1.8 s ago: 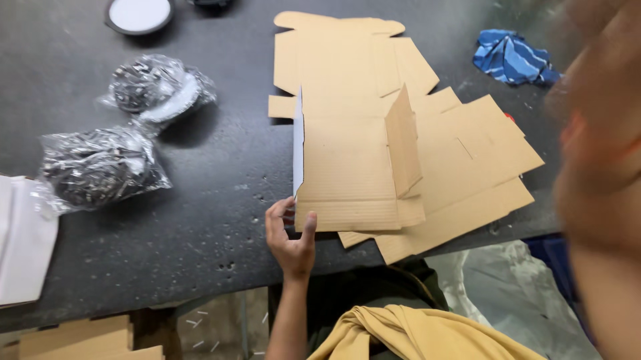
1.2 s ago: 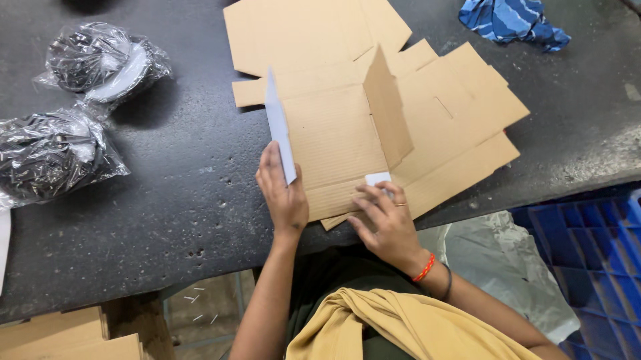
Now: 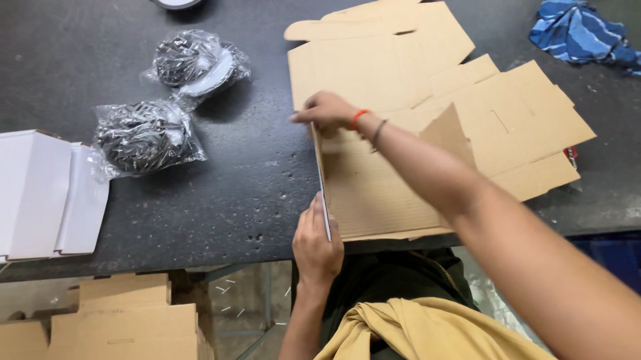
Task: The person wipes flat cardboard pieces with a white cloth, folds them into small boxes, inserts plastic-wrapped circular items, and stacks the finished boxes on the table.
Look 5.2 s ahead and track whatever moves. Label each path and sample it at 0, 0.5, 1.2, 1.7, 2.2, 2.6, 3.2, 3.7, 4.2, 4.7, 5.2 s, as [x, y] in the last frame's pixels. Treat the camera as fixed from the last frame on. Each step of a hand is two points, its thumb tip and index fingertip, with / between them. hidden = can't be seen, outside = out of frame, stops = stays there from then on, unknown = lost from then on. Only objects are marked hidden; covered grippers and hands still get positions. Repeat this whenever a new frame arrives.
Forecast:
white and brown cardboard box: [373, 165] [402, 142] [394, 148] [389, 147] [376, 154] [383, 149] [369, 148] [377, 138] stops
plastic-wrapped round black light: [145, 133] [145, 133] [145, 133] [145, 133] [145, 133] [145, 133] [145, 133] [145, 133] [145, 133] [145, 133] [193, 159]
left hand: [327, 214]/[319, 192] [335, 199]/[329, 175] [347, 179]/[324, 151] [364, 159]/[343, 123] [431, 240]/[406, 224] [451, 228]/[420, 213] [458, 198]/[425, 170] [518, 335]/[511, 275] outside [275, 141]/[268, 130] [214, 175]/[196, 159]
right hand: [291, 121]/[311, 125] [337, 153]/[346, 144] [426, 144]/[425, 139] [440, 144]/[459, 124] [434, 142]/[441, 138] [470, 138]/[484, 124] [404, 137]/[415, 110] [448, 126]/[449, 128] [482, 132]/[483, 143] [483, 134]/[484, 145] [465, 140]/[469, 146]

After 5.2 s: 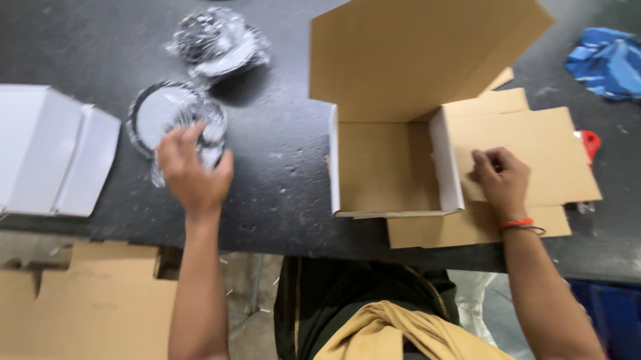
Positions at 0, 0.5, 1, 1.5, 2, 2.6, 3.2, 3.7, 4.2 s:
white and brown cardboard box: [391, 135] [391, 135] [398, 116] [394, 155] [388, 172] [385, 197] [404, 158] [402, 89] [403, 97]
plastic-wrapped round black light: [200, 130] [397, 162] [394, 179] [394, 179] [394, 179] hidden hidden hidden hidden
left hand: [220, 150]/[203, 131] [353, 171]/[358, 151] [348, 58]/[340, 38] [320, 106]/[347, 92] [339, 119]/[360, 114] [352, 240]/[343, 193] [321, 157]/[306, 188] [343, 70]/[332, 38] [365, 124]/[361, 98]
right hand: [478, 153]/[480, 160] [504, 121]/[504, 120] [473, 46]/[483, 12] [497, 110]/[443, 104] [476, 115]/[437, 110] [421, 266]/[436, 215] [510, 164]/[526, 172] [492, 67]/[517, 95] [449, 119]/[475, 88]

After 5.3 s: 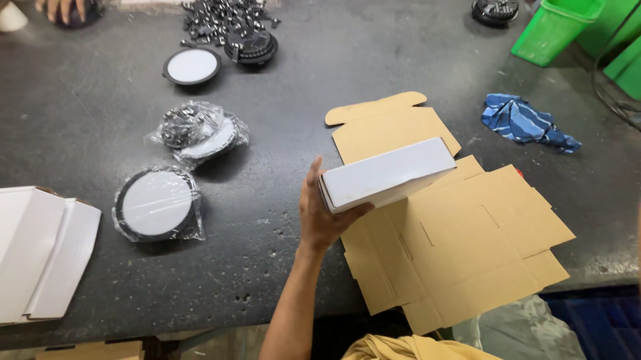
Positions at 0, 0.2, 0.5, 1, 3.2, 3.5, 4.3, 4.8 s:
white and brown cardboard box: [389, 175] [388, 174] [339, 186] [375, 181] outside outside [20, 205] [20, 205]
white and brown cardboard box blank: [436, 210] [436, 210] [436, 210] [436, 210] [436, 210] [439, 216] [399, 116] [398, 91]
white cloth: hidden hidden [425, 164] [457, 150] hidden [505, 203] [485, 123] [476, 124]
left hand: [372, 207]/[322, 159] [374, 204]/[335, 170] [347, 191]/[326, 174] [365, 209]/[327, 176] outside [326, 234]/[309, 217] [275, 110]/[266, 98] [276, 86]/[281, 84]

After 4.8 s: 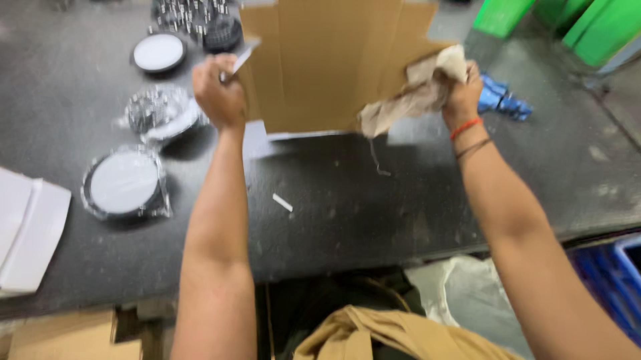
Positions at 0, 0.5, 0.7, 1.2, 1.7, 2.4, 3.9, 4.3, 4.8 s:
white and brown cardboard box blank: [335, 60] [342, 46] [344, 43] [288, 122] [282, 136] [290, 159] [304, 169] [352, 188] [350, 178]
white cloth: [421, 92] [431, 112] [427, 145] [455, 140] [319, 231] [414, 220] [446, 148] [387, 154] [322, 148]
left hand: [225, 62]/[227, 60] [248, 96]/[239, 105] [244, 131]/[232, 138] [215, 178]/[206, 164] [257, 192]/[258, 193] [253, 209]/[238, 209] [274, 208]/[243, 203] [312, 225]/[278, 216] [310, 220]/[280, 216]
right hand: [435, 59]/[454, 52] [449, 89]/[458, 72] [457, 121]/[459, 113] [472, 124]/[482, 103] [271, 262]/[255, 247] [376, 247]/[359, 226] [394, 122]/[391, 116] [321, 121]/[318, 121] [268, 170]/[262, 169]

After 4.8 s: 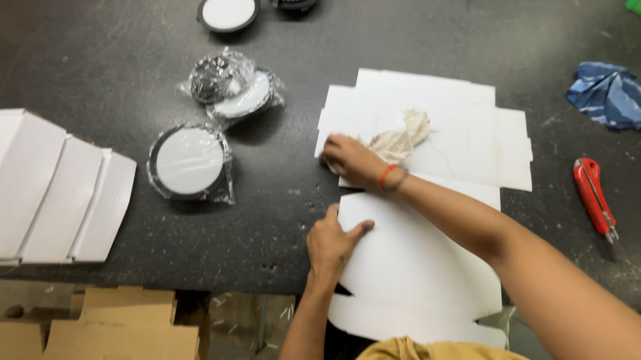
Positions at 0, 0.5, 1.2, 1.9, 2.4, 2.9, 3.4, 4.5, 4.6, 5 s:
white and brown cardboard box blank: [421, 180] [394, 150] [390, 155] [390, 149] [403, 146] [424, 147] [463, 87] [417, 152] stops
white cloth: [396, 142] [474, 170] [560, 266] [508, 181] [417, 247] [547, 304] [579, 263] [513, 273] [507, 264] [495, 247]
left hand: [373, 225]/[338, 211] [347, 187]/[323, 185] [335, 187]/[314, 182] [349, 188]/[320, 178] [341, 184]/[323, 172] [364, 175]/[364, 157] outside [400, 145]/[385, 125] [548, 312]/[588, 296] outside
right hand: [331, 158]/[324, 156] [415, 135]/[415, 130] [509, 201]/[508, 196] [454, 122]/[451, 116] [351, 277]/[336, 265] [479, 296]/[499, 288] outside [424, 246]/[430, 236] [429, 249]/[435, 241] [473, 240]/[489, 219]

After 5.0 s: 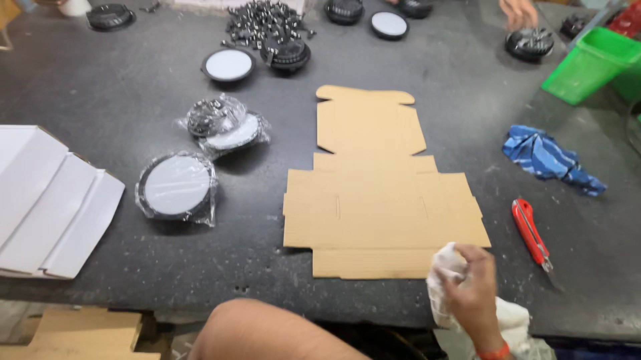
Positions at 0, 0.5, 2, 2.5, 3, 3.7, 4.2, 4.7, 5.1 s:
white and brown cardboard box blank: [379, 185] [379, 185] [368, 198] [368, 203] [365, 230] [385, 216] [375, 220] [373, 218] [363, 223]
left hand: [438, 353]/[483, 336] [270, 215]/[261, 206] [353, 249]/[351, 217] [331, 250]/[317, 222] [310, 281]/[306, 252] [311, 265]/[312, 237] [332, 261]/[327, 234] [337, 226]/[323, 201] [414, 323]/[385, 303]
right hand: [436, 277]/[449, 257] [583, 129]/[610, 89] [396, 259]/[402, 222] [376, 286]/[380, 279] [296, 181]/[303, 185] [321, 220]/[330, 212] [376, 225]/[377, 224] [429, 228]/[451, 222] [419, 223]/[422, 217]

